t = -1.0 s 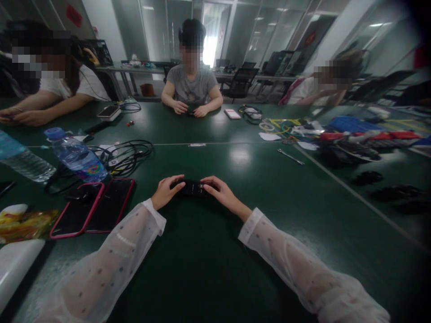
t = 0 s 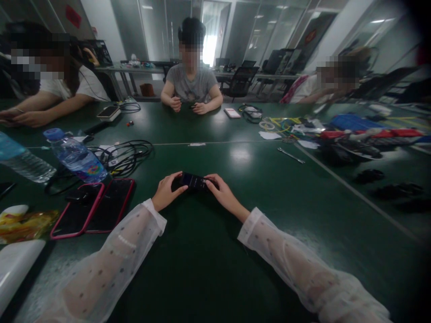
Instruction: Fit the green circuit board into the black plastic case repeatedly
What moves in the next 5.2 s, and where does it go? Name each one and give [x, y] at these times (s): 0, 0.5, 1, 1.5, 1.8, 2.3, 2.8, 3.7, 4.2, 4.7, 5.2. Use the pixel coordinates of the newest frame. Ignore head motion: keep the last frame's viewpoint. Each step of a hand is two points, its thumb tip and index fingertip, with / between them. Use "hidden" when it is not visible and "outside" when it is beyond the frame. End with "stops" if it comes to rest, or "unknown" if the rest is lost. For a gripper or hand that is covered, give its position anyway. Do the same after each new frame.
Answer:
black plastic case: [194, 181] [197, 180] [198, 180] [215, 165] [239, 161] [236, 164] [235, 166] [235, 166] [234, 166] [200, 176] [192, 182]
left hand: [186, 186]/[182, 172] [183, 184]/[183, 174] [183, 187]/[185, 176] [184, 188]/[186, 177] [184, 189]/[187, 177] [185, 190]/[190, 179] [185, 190]/[191, 180] [185, 190]/[190, 180] [185, 190]/[191, 180] [185, 190]/[191, 181] [184, 184]/[182, 171]
right hand: [208, 182]/[205, 179] [203, 190]/[204, 173] [202, 192]/[201, 173] [218, 179]/[225, 161] [239, 170]/[247, 157] [238, 172]/[244, 160] [236, 174]/[242, 161] [236, 174]/[241, 161] [236, 174]/[240, 161] [206, 190]/[206, 170] [206, 195]/[198, 178]

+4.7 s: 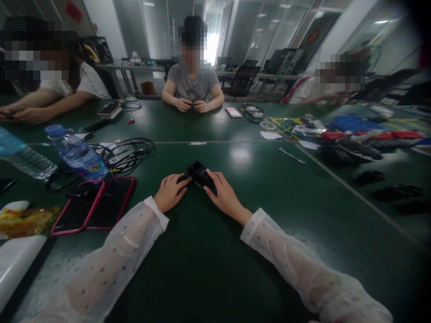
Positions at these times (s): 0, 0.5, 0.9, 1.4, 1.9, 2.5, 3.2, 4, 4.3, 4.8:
black plastic case: [201, 174] [193, 180] [195, 187] [196, 185] [196, 185] [197, 185] [201, 175] stops
left hand: [185, 188]/[191, 180] [185, 182]/[183, 170] [184, 181]/[186, 174] [186, 183]/[186, 175] [184, 180]/[186, 175] [183, 179]/[186, 175] [189, 189]/[188, 171] [188, 188]/[189, 173] [188, 188]/[189, 173] [187, 188]/[188, 170]
right hand: [207, 188]/[206, 169] [206, 193]/[199, 177] [203, 195]/[204, 173] [208, 187]/[206, 176] [209, 187]/[206, 178] [212, 183]/[207, 177] [214, 175]/[213, 172] [214, 178]/[210, 174] [214, 178]/[210, 174] [208, 186]/[210, 169]

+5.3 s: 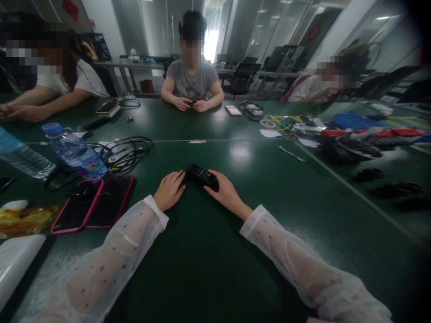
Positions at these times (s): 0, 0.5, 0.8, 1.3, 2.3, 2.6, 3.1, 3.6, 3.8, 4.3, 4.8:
black plastic case: [201, 175] [224, 161] [241, 166] [237, 168] [234, 166] [210, 168] [200, 175] [194, 180] [195, 182] stops
right hand: [207, 187]/[208, 171] [226, 173]/[235, 160] [239, 174]/[250, 165] [233, 176]/[244, 164] [234, 175]/[242, 162] [216, 181]/[220, 163] [206, 186]/[207, 168] [205, 190]/[202, 174] [205, 192]/[201, 176] [209, 186]/[208, 173] [210, 185]/[207, 172]

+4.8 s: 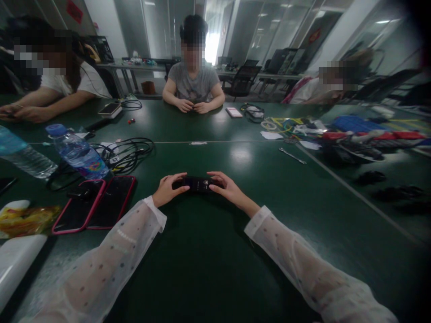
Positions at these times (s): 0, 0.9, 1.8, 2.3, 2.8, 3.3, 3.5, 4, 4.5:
black plastic case: [197, 185] [199, 183] [202, 177] [206, 173] [247, 162] [246, 166] [244, 165] stops
right hand: [211, 187]/[208, 174] [208, 192]/[207, 177] [208, 189]/[210, 170] [212, 186]/[215, 167] [246, 171]/[257, 161] [244, 173]/[253, 166] [244, 173]/[253, 165] [243, 174]/[252, 166] [239, 174]/[251, 165]

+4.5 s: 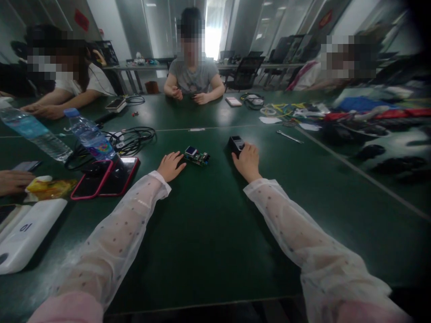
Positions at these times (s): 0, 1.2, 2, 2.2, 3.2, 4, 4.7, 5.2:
black plastic case: [236, 145] [218, 141] [195, 154] [194, 158] [193, 158] [192, 160] [193, 156] [195, 156]
left hand: [185, 164]/[184, 155] [185, 164]/[185, 156] [180, 152]/[182, 150] [182, 152]/[184, 150] [184, 154]/[184, 150] [188, 168]/[187, 153] [186, 158]/[185, 150] [185, 160]/[184, 150]
right hand: [234, 152]/[245, 144] [223, 151]/[228, 137] [202, 164]/[200, 149] [201, 166]/[198, 151] [203, 159]/[200, 153] [203, 161]/[202, 155] [203, 158]/[202, 155] [200, 165]/[199, 150]

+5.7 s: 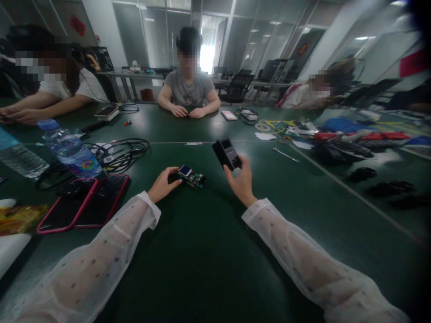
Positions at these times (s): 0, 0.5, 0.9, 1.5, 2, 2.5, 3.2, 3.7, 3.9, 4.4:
black plastic case: [228, 155] [232, 165] [231, 164] [232, 164] [231, 165] [230, 164] [231, 164] [220, 163] [201, 170] [195, 175]
left hand: [181, 181]/[179, 169] [180, 180]/[176, 174] [179, 180]/[177, 178] [178, 180]/[177, 178] [180, 180]/[178, 174] [182, 178]/[180, 177] [183, 178]/[181, 178] [176, 177]/[181, 175] stops
right hand: [226, 168]/[236, 155] [231, 171]/[239, 163] [231, 171]/[240, 160] [231, 172]/[239, 162] [231, 171]/[239, 162] [230, 171]/[238, 161] [231, 171]/[238, 161] [222, 173]/[229, 158] [206, 181]/[211, 163] [200, 186]/[202, 171]

